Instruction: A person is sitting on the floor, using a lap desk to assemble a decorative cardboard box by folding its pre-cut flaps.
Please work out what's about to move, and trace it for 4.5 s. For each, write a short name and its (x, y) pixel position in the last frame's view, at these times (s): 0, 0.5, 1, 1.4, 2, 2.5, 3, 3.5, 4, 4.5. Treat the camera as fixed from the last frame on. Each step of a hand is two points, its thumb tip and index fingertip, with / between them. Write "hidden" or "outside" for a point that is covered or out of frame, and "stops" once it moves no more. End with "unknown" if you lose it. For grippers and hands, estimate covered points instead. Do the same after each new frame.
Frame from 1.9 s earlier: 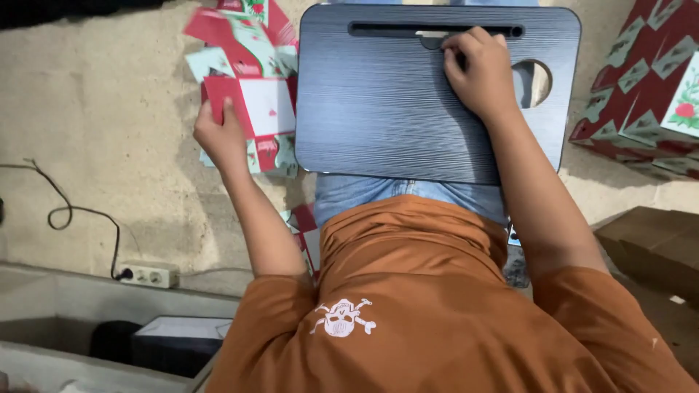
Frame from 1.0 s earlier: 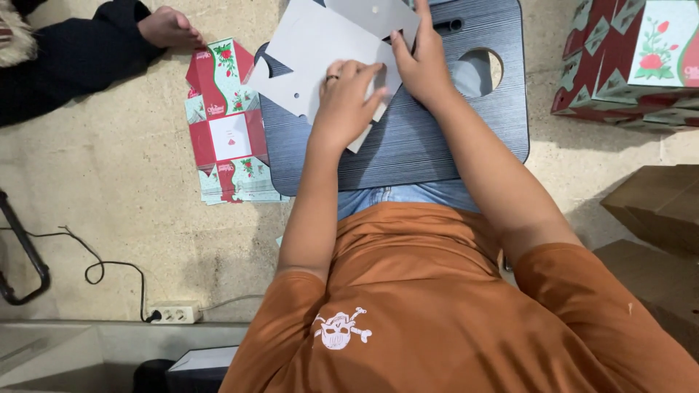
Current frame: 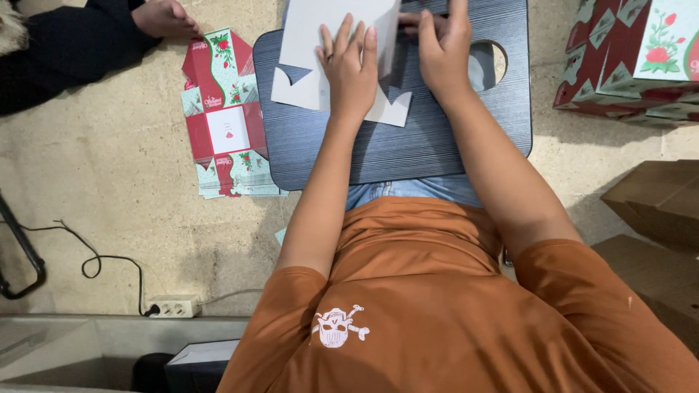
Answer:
red and mint floral cardboard box blank: (344, 49) (348, 52) (353, 55) (355, 58) (352, 63) (353, 60) (355, 54) (353, 56) stops
left hand: (372, 38)/(366, 24) (358, 65)/(363, 47) (362, 65)/(362, 60) (361, 64)/(361, 50) stops
right hand: (425, 10)/outside (402, 30)/(386, 22) (391, 50)/(383, 24) (393, 51)/(398, 39) (390, 56)/(391, 42) (387, 58)/(384, 40) (377, 91)/(378, 28) (373, 93)/(380, 25) (396, 39)/(403, 13) (406, 38)/(404, 25)

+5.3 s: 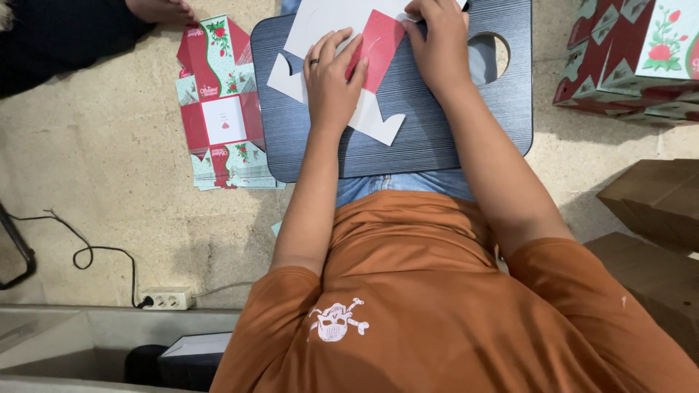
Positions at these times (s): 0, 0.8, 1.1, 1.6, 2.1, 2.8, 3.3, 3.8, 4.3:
red and mint floral cardboard box blank: (355, 48) (355, 49) (354, 50) (352, 51) (348, 43) (332, 49) (335, 49) (348, 37) (345, 39)
left hand: (363, 59)/(362, 38) (358, 56)/(355, 35) (356, 57)/(351, 36) (382, 87)/(366, 45) (385, 44)/(356, 6) (340, 61)/(340, 32) (376, 92)/(356, 45) (365, 77)/(363, 21) (373, 63)/(376, 40)
right hand: (407, 24)/(409, 16) (386, 61)/(392, 32) (399, 38)/(399, 22) (421, 39)/(408, 22) (398, 45)/(400, 14) (400, 59)/(389, 33) (414, 24)/(400, 1) (390, 47)/(385, 34) (391, 49)/(382, 20)

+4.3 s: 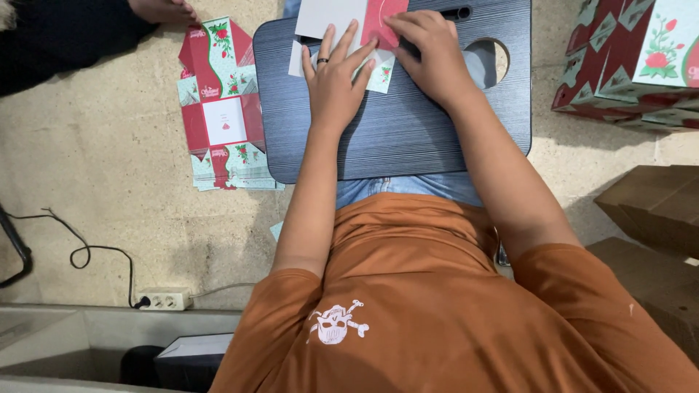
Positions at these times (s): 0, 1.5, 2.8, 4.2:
left hand: (374, 62)/(378, 40) (375, 65)/(376, 43) (372, 64)/(374, 42) (347, 73)/(342, 41)
right hand: (392, 48)/(384, 20) (385, 74)/(386, 21) (379, 99)/(382, 24) (384, 92)/(381, 29)

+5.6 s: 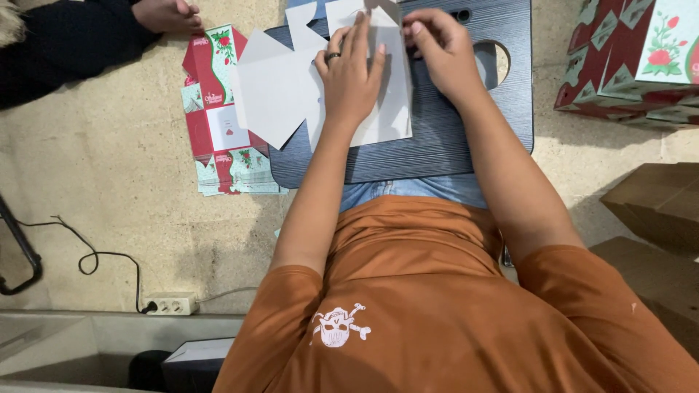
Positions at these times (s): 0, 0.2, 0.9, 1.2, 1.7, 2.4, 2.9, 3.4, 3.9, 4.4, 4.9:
left hand: (381, 47)/(369, 16) (368, 35)/outside (380, 49)/(378, 22) (376, 46)/(380, 18) (371, 46)/(380, 19) (372, 46)/(378, 20) (371, 46)/(379, 21) (370, 45)/(378, 19) (371, 46)/(378, 21) (369, 43)/(373, 18) (369, 42)/(373, 17)
right hand: (415, 27)/(406, 20) (406, 40)/(390, 30) (388, 57)/(386, 48) (399, 39)/(401, 38) (398, 37)/(404, 42) (400, 31)/(404, 35) (400, 33)/(404, 36) (399, 40)/(404, 44) (397, 50)/(403, 54) (393, 65)/(401, 63) (395, 63)/(400, 63)

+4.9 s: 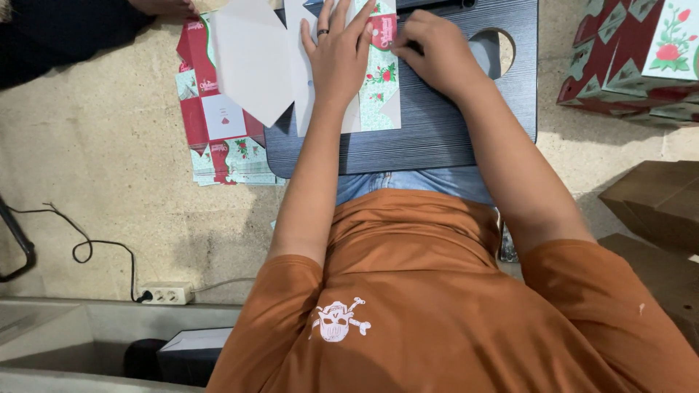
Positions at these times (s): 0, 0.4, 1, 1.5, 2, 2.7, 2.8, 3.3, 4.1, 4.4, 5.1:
red and mint floral cardboard box blank: (311, 63) (313, 62) (310, 63) (311, 64) (310, 68) (303, 76) (301, 76) (303, 82) (317, 74) (316, 75) (310, 82)
left hand: (368, 27)/(373, 1) (368, 24)/outside (368, 27)/outside (366, 26)/outside (324, 34)/outside (356, 51)/(322, 11) (353, 52)/(317, 15) (382, 63)/(392, 36) (370, 49)/(388, 22) stops
right hand: (395, 50)/(400, 49) (388, 79)/(392, 73) (395, 46)/(401, 48) (393, 84)/(397, 79) (361, 104)/(353, 46) (397, 59)/(388, 51) (398, 63)/(385, 50) (393, 40)/(400, 8) (385, 61)/(399, 63) (402, 34)/(412, 41) (408, 27)/(418, 36)

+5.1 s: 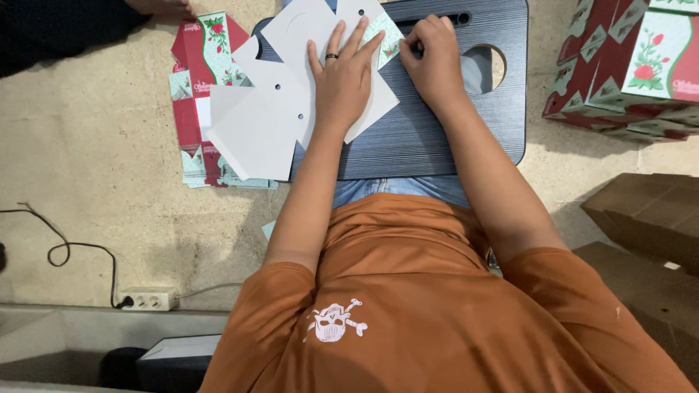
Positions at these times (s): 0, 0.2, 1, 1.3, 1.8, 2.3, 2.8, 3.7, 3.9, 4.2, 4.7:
left hand: (365, 61)/(385, 36) (367, 60)/(385, 35) (366, 60)/(384, 35) (366, 59)/(384, 34) (366, 60)/(383, 36) (367, 60)/(382, 36) (368, 56)/(364, 27) (352, 54)/(359, 24) (341, 61)/(344, 43) (389, 123)/(354, 59) (368, 86)/(368, 67)
right hand: (402, 41)/(411, 50) (387, 57)/(398, 64) (383, 61)/(395, 67) (389, 54)/(401, 59) (383, 60)/(395, 68) (381, 61)/(394, 68) (391, 52)/(401, 62) (383, 60)/(398, 14) (394, 54)/(403, 24) (425, 34)/(422, 20) (443, 16)/outside

